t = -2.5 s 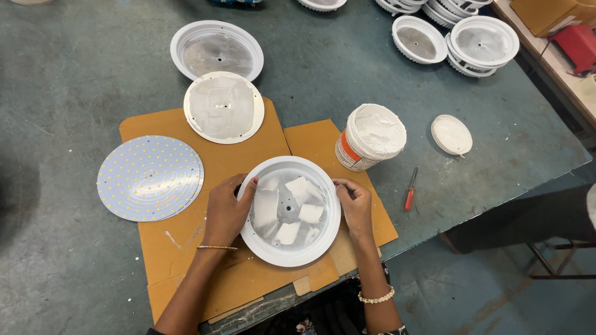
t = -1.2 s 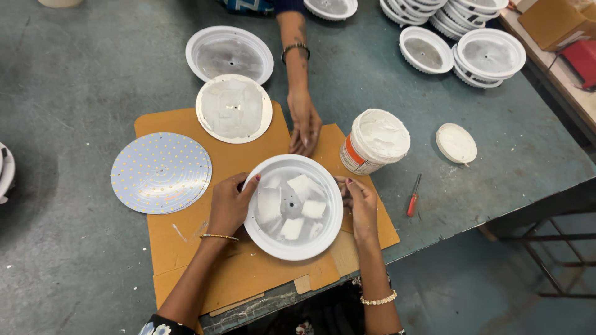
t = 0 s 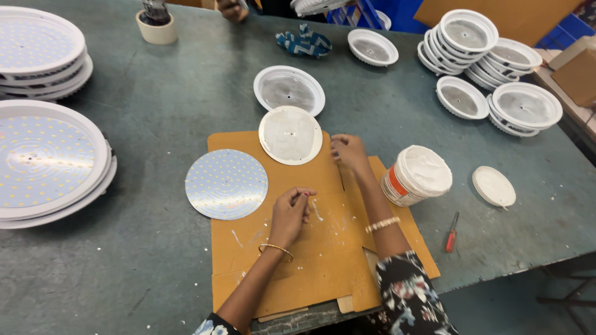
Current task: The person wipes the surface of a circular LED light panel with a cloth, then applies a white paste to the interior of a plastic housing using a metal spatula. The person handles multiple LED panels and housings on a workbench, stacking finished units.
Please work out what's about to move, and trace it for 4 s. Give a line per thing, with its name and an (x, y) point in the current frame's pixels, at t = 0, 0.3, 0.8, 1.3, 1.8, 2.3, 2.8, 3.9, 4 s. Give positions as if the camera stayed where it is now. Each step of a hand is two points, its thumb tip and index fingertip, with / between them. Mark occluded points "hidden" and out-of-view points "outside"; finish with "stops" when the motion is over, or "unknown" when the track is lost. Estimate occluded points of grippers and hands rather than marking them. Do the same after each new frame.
white round housing with bare metal interior: (289, 92) (289, 92) (289, 92) (287, 94) (288, 90) (332, 232) (330, 237) stops
white paste-coated LED disc: (291, 135) (287, 135) (235, 166) (224, 184) stops
left hand: (306, 194)/(313, 195) (308, 198)/(315, 199) (306, 202)/(310, 197) (308, 197)/(313, 199) (288, 183)/(302, 192) (277, 177)/(322, 185) (287, 180)/(321, 195) (296, 184)/(330, 191) (297, 183)/(329, 190)
right hand: (334, 142)/(329, 141) (320, 133)/(317, 134) (275, 145)/(271, 146) (307, 111)/(316, 112) (307, 113)/(301, 113) (371, 246)/(367, 231) (405, 260)/(363, 253) (385, 249)/(374, 247) (388, 231)/(384, 223)

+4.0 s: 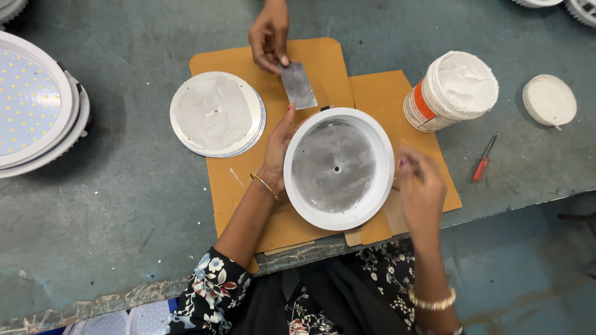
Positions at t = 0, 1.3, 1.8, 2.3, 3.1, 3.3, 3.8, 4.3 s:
flat metal spatula: (298, 86) (372, 169) (360, 174) (362, 167) (373, 166) (379, 166) (374, 161) (369, 159)
left hand: (291, 105)/(333, 112) (302, 112)/(317, 119) (302, 116)/(317, 121) (311, 120)/(331, 117) stops
right hand: (403, 159)/(399, 150) (377, 151)/(375, 142) (356, 181)/(365, 156) (357, 174)/(372, 156) (394, 168)/(384, 159) (401, 175)/(383, 164) (379, 172)/(376, 162) (376, 167)/(371, 152)

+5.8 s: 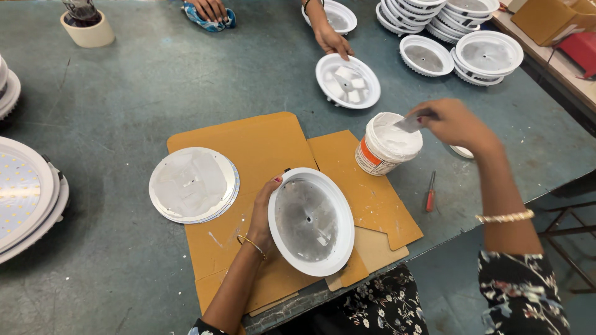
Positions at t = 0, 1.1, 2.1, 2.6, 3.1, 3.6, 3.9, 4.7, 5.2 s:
white round housing with paste dabs: (347, 81) (347, 81) (347, 81) (347, 81) (341, 69) (319, 220) (325, 232) (373, 240) (371, 221)
flat metal spatula: (413, 121) (371, 210) (357, 221) (372, 210) (372, 204) (407, 194) (403, 197) (385, 197) (365, 252)
left hand: (276, 178)/(291, 182) (277, 182)/(296, 186) (259, 163)/(262, 162) (331, 93)/(326, 100) (330, 48)/(323, 53) (273, 213)/(268, 209) (281, 236)/(289, 216) (382, 258)/(357, 205) (364, 227)/(348, 183)
right hand: (420, 124)/(409, 115) (380, 213)/(374, 203) (365, 223)/(354, 216) (379, 212)/(368, 208) (380, 206)/(371, 201) (420, 205)/(406, 187) (418, 206)/(403, 192) (381, 202)/(373, 182) (381, 264)/(365, 250)

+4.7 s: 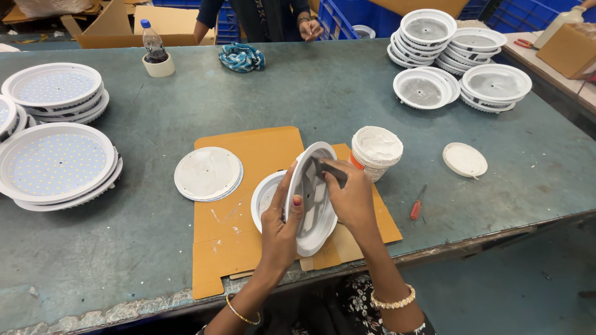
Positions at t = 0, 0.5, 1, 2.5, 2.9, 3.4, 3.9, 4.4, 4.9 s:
white round housing with paste dabs: (311, 198) (315, 187) (250, 176) (260, 184) (269, 189) (273, 190) (281, 186) (289, 184) (287, 182)
flat metal spatula: (330, 170) (301, 204) (344, 178) (307, 174) (286, 179) (286, 210) (304, 208) (305, 192) (280, 197)
left hand: (300, 196)/(293, 164) (292, 177)/(292, 151) (204, 176)/(211, 161) (226, 187)/(222, 164) (239, 191)/(237, 168) (251, 193)/(247, 170) (266, 197)/(257, 170) (272, 196)/(260, 170) (264, 187)/(253, 165)
right hand: (326, 174)/(320, 158) (315, 216)/(299, 201) (343, 186)/(337, 171) (311, 179)/(302, 168) (303, 185)/(286, 174) (301, 215)/(289, 203) (301, 209)/(298, 201) (299, 192)/(297, 184) (294, 201)/(278, 191)

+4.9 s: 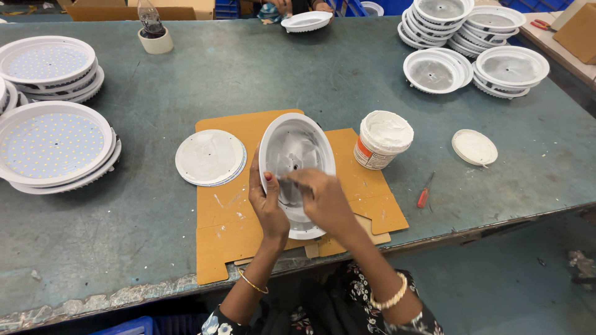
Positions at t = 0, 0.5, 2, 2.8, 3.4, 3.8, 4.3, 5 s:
white round housing with paste dabs: (296, 166) (253, 160) (289, 183) (302, 189) (302, 188) (302, 187) (303, 183) (215, 162)
flat metal spatula: (288, 181) (333, 170) (297, 149) (305, 192) (327, 184) (338, 179) (312, 205) (295, 180)
left hand: (271, 170)/(260, 147) (216, 166)/(208, 146) (254, 176)/(254, 154) (271, 175)/(276, 157) (268, 162)/(280, 151) (272, 165)/(279, 149) (288, 176)/(283, 153) (168, 167)/(169, 144)
right hand: (302, 186)/(286, 175) (333, 174)/(327, 166) (314, 163)/(302, 148) (317, 202)/(300, 190) (319, 228)/(296, 219) (339, 184)/(331, 173) (316, 211)/(311, 198) (306, 189)/(296, 177)

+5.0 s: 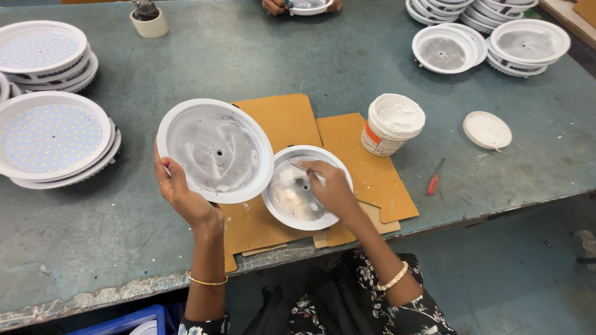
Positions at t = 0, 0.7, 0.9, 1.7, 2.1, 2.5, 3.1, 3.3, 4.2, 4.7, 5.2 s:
white round housing with paste dabs: (216, 152) (254, 166) (285, 179) (309, 187) (307, 190) (251, 164) (217, 159) (218, 156) (288, 187) (290, 182) (299, 180)
flat metal spatula: (300, 167) (314, 178) (286, 164) (284, 196) (302, 219) (322, 184) (305, 214) (305, 216) (301, 180) (326, 183) (318, 199)
left hand: (167, 158)/(167, 134) (212, 156)/(214, 136) (246, 161)/(250, 144) (270, 158)/(283, 146) (268, 158)/(282, 150) (196, 152)/(210, 138) (156, 157)/(170, 138) (154, 153)/(169, 132) (256, 176)/(256, 152) (261, 173)/(260, 147) (279, 182)/(272, 152)
right hand: (311, 177)/(302, 164) (324, 190)/(309, 178) (308, 170)/(291, 159) (311, 197)/(292, 192) (324, 217)/(305, 217) (343, 189)/(328, 180) (314, 219)/(301, 211) (315, 221)/(303, 215) (321, 188)/(299, 173) (325, 188)/(318, 175) (319, 204)/(314, 192)

